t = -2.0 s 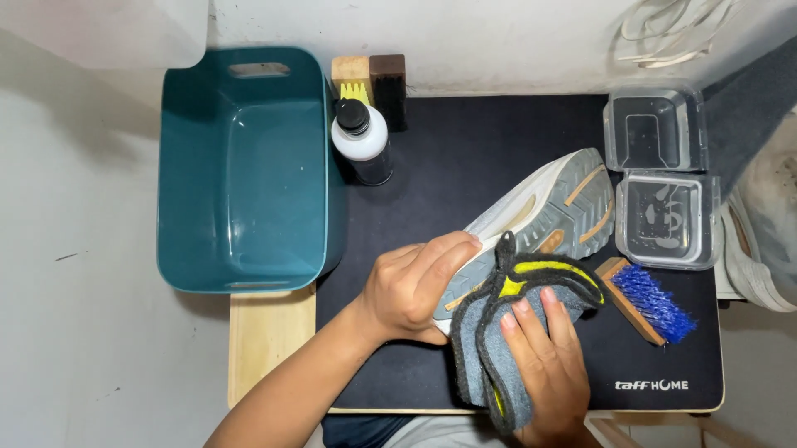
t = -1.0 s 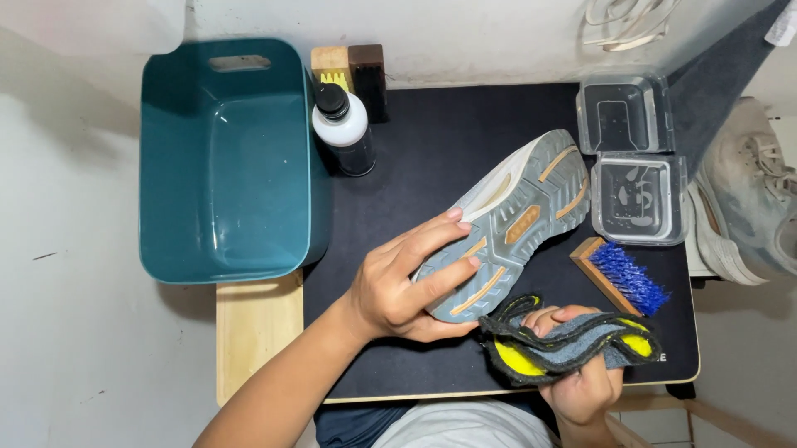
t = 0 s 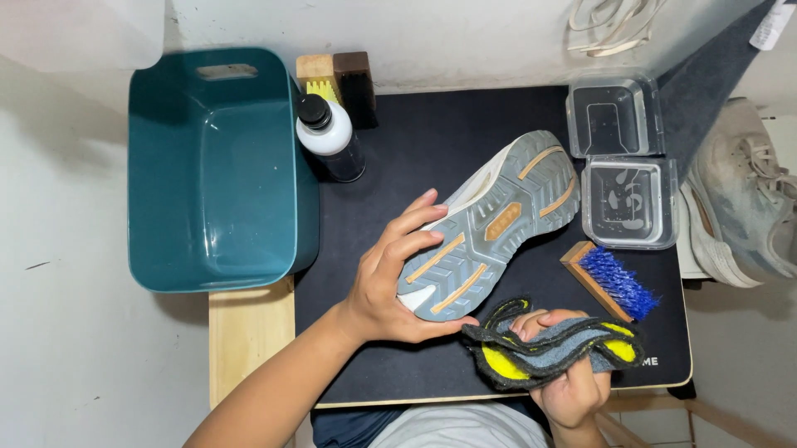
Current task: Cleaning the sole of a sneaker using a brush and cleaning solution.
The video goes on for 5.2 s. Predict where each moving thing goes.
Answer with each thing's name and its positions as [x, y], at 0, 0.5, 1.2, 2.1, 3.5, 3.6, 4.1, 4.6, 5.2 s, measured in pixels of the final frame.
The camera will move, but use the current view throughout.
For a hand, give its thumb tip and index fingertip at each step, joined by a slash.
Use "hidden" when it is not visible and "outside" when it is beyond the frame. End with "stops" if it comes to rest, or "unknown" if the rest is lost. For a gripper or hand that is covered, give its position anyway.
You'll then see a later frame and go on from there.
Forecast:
sneaker with gray and orange sole: [491, 229] [494, 236] [491, 242] [491, 254] [504, 245] [501, 245] [469, 256] stops
gray and yellow microfiber cloth: [550, 346] [550, 346] [552, 350] [548, 352] [550, 353] [552, 353] [538, 350] [653, 309] [476, 312]
left hand: [476, 325]/[440, 237] [469, 325]/[456, 259] [467, 348]/[433, 235] [464, 338]/[451, 242] [478, 339]/[449, 233] [476, 339]/[443, 233] [450, 352]/[408, 249] [453, 347]/[412, 248] [444, 355]/[414, 257]
right hand: [568, 337]/[545, 327] [567, 338]/[544, 327] [567, 343]/[545, 333] [563, 343]/[541, 332] [576, 343]/[548, 336] [578, 344]/[548, 335] [554, 337]/[528, 333] [625, 346]/[652, 336] [479, 375]/[464, 314]

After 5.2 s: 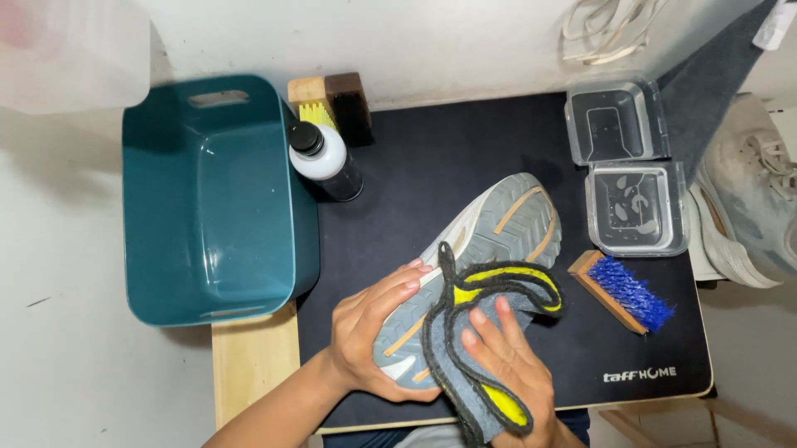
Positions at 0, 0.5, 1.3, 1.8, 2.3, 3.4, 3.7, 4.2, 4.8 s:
sneaker with gray and orange sole: [473, 276] [470, 302] [466, 312] [463, 303] [473, 304] [476, 306] [478, 306] [479, 308] [477, 300]
gray and yellow microfiber cloth: [483, 336] [443, 391] [585, 132] [478, 109] stops
wooden brush with blue bristles: [619, 292] [619, 292] [619, 292] [619, 292] [619, 292] [619, 292] [635, 316] [659, 203] [624, 196]
left hand: [451, 388]/[415, 287] [422, 401]/[411, 297] [454, 405]/[408, 310] [453, 401]/[409, 303] [459, 396]/[412, 302] [462, 402]/[418, 306] [463, 401]/[419, 305] [463, 403]/[418, 305] [464, 395]/[420, 301]
right hand: [490, 406]/[470, 340] outside/[426, 421] [625, 127]/[585, 105] [508, 157]/[540, 129] outside [619, 333]/[682, 312] [646, 348]/[696, 331] [662, 210]/[694, 169] [617, 203]/[642, 166]

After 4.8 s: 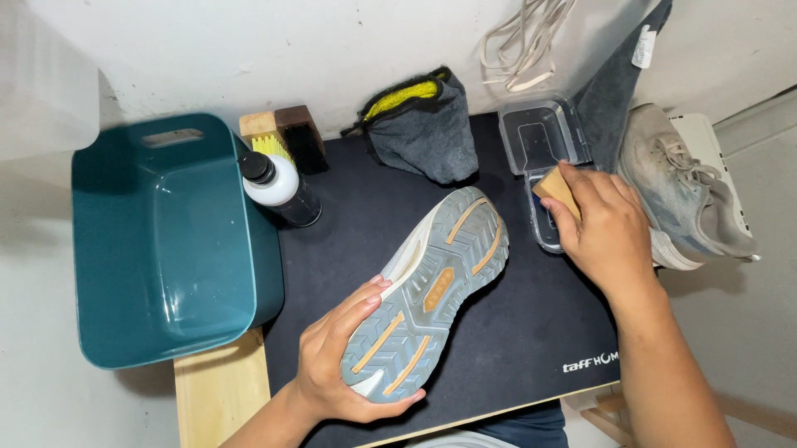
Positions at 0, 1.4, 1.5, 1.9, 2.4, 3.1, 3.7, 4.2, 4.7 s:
sneaker with gray and orange sole: [428, 295] [430, 301] [430, 299] [430, 298] [429, 299] [419, 301] [412, 302] stops
wooden brush with blue bristles: [557, 194] [611, 199] [608, 200] [616, 204] [615, 205] [606, 206] [600, 207] stops
left hand: [425, 387]/[375, 301] [425, 393]/[374, 304] [425, 392]/[374, 303] [426, 390]/[375, 302] [425, 393]/[373, 301] [414, 414]/[372, 304] [409, 416]/[366, 302] [404, 418]/[366, 302] [404, 399]/[367, 298]
right hand: [548, 199]/[563, 166] [626, 201]/[663, 169] [623, 203]/[659, 172] [632, 208]/[671, 176] [632, 207]/[671, 176] [618, 207]/[658, 178] [611, 209]/[651, 180] stops

